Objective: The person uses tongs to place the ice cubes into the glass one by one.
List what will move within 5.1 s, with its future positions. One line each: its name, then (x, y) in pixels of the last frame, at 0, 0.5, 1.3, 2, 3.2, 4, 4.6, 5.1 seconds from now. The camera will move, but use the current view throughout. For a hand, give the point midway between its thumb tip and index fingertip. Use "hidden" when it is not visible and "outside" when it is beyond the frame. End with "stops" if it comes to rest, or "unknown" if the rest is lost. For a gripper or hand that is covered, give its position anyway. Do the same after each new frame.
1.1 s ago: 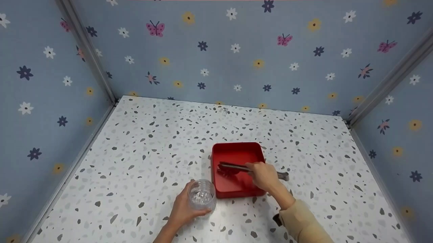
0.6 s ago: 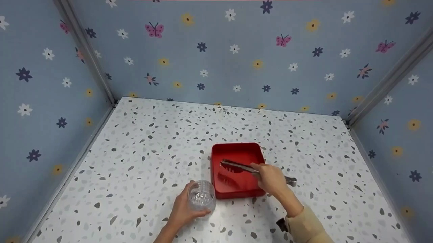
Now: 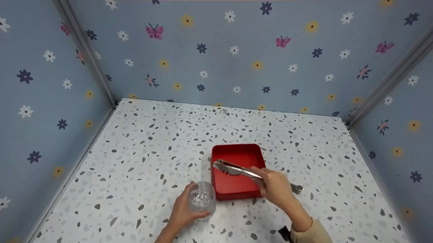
metal tongs: (253, 175) (247, 186) (245, 193) (254, 187) (287, 174) (285, 177) (282, 178) (282, 178)
clear ice cube: (216, 165) (208, 178) hidden hidden hidden hidden hidden hidden
right hand: (246, 171) (240, 181) (235, 189) (244, 181) (281, 170) (283, 174) (279, 175) (278, 176)

